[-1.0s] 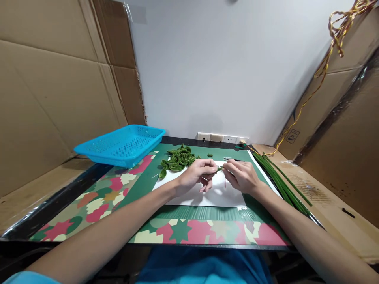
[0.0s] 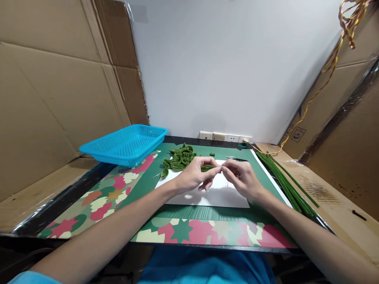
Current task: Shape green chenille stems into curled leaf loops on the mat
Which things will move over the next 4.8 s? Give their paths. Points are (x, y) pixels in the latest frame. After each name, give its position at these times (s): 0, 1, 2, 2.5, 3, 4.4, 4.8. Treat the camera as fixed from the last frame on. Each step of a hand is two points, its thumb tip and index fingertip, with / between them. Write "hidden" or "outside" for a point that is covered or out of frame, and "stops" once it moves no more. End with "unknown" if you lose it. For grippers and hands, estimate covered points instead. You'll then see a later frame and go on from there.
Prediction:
green chenille leaf: (209, 167) (208, 166) (210, 167) hidden hidden (222, 166) (225, 166)
left hand: (223, 170)/(219, 174) (223, 168)/(217, 173) (224, 168)/(221, 172) (218, 169)/(221, 167) (220, 171)/(222, 173) (225, 167)/(223, 176) (226, 170)/(225, 179)
right hand: (222, 170)/(224, 176) (219, 165)/(224, 179) (223, 163)/(227, 175) (223, 162)/(231, 174) (221, 164)/(233, 173) (226, 161)/(232, 176) (225, 159)/(235, 176)

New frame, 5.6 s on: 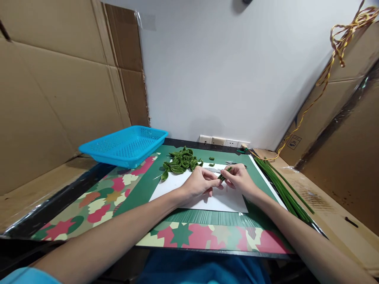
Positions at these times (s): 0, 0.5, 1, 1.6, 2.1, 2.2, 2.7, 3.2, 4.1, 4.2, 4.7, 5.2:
green chenille leaf: (224, 176) (222, 166) (220, 170) (219, 173) (220, 169) (219, 170) (222, 172) (222, 172) (224, 172) (224, 173) (221, 174) (221, 174)
left hand: (227, 181)/(224, 187) (226, 172)/(219, 170) (218, 172)/(218, 174) (217, 174)/(217, 177) (221, 171)/(217, 173) (221, 171)/(217, 173) (223, 173)/(219, 175) (223, 173)/(220, 175) (229, 177)/(223, 189) (229, 178)/(223, 188) (223, 175)/(219, 186) (225, 177)/(219, 188)
right hand: (220, 170)/(227, 183) (222, 168)/(225, 172) (219, 171)/(220, 174) (219, 173)/(226, 180) (220, 169)/(225, 176) (222, 167)/(223, 175) (219, 168)/(223, 177) (219, 168)/(229, 179) (225, 162)/(224, 173) (224, 163)/(225, 175) (222, 166)/(226, 180) (219, 168)/(222, 180)

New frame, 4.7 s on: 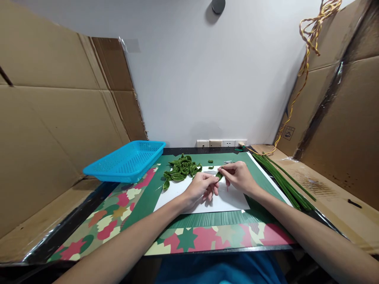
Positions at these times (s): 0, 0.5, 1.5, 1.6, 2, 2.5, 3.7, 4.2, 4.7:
left hand: (221, 177)/(219, 188) (223, 178)/(219, 190) (222, 180)/(222, 190) (222, 180)/(221, 191) (222, 180)/(220, 192) (220, 175)/(222, 186) (222, 177)/(217, 189) (220, 174)/(218, 185) (217, 171)/(220, 177)
right hand: (218, 168)/(225, 181) (216, 171)/(221, 181) (215, 173)/(221, 187) (215, 176)/(221, 188) (215, 177)/(219, 187) (219, 168)/(215, 171) (221, 170)/(215, 168) (221, 169)/(214, 165) (218, 171)/(220, 182)

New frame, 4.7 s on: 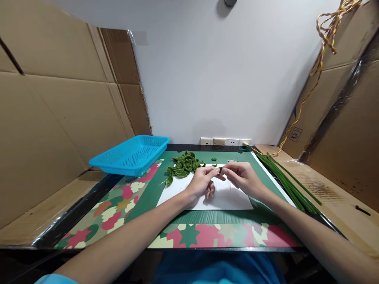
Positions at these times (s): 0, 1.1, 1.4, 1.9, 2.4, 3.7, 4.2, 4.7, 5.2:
left hand: (222, 169)/(223, 175) (219, 166)/(217, 165) (219, 167)/(213, 167) (226, 172)/(223, 165) (230, 179)/(225, 182) (227, 180)/(223, 181) (225, 173)/(223, 173) (221, 168)/(218, 169) (219, 165)/(219, 171)
right hand: (223, 169)/(224, 179) (219, 179)/(219, 168) (222, 174)/(220, 162) (227, 165)/(225, 164) (229, 167)/(226, 167) (226, 169)/(227, 172) (225, 168)/(222, 162) (220, 171)/(222, 176) (220, 170)/(221, 172)

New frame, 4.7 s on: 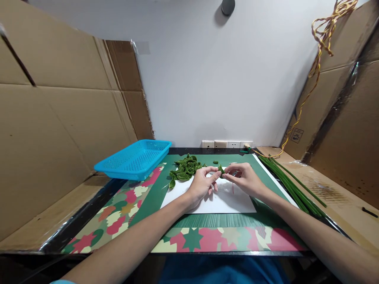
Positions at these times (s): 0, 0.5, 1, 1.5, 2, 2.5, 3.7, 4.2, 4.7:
green chenille leaf: (221, 170) (221, 171) (224, 166) (222, 170) (225, 172) (228, 173) (229, 175) (227, 172) (224, 173)
left hand: (224, 170)/(220, 172) (221, 168)/(221, 173) (224, 169)/(222, 170) (226, 171)/(221, 172) (225, 169)/(222, 171) (230, 176)/(231, 181) (232, 180)/(231, 190) (229, 175)/(228, 184) (227, 177)/(223, 171)
right hand: (222, 174)/(224, 178) (222, 173)/(224, 175) (226, 168)/(226, 171) (226, 172)/(224, 175) (230, 169)/(223, 159) (230, 170)/(225, 172) (231, 172)/(226, 174) (233, 169)/(229, 170) (232, 176)/(237, 181)

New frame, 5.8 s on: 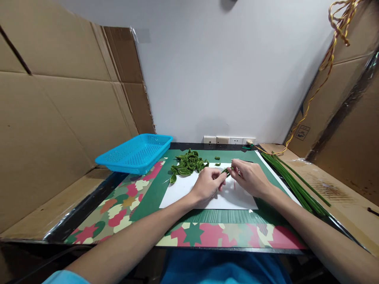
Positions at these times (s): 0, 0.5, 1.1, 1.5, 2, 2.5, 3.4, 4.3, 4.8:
green chenille leaf: (227, 171) (228, 171) (228, 168) (227, 175) (226, 174) (227, 174) (214, 165) (210, 163) (204, 160)
left hand: (229, 173)/(224, 186) (229, 172)/(226, 185) (226, 172)/(226, 177) (227, 172)/(225, 174) (227, 171)/(224, 174) (228, 171)/(224, 174) (216, 167)/(215, 167) (222, 168)/(221, 166) (214, 159)/(211, 166)
right hand: (230, 168)/(235, 173) (231, 167)/(237, 172) (226, 168)/(225, 164) (225, 176)/(224, 169) (226, 172)/(228, 172) (226, 173)/(228, 173) (228, 165)/(227, 165) (228, 166)/(226, 170) (230, 163)/(228, 168)

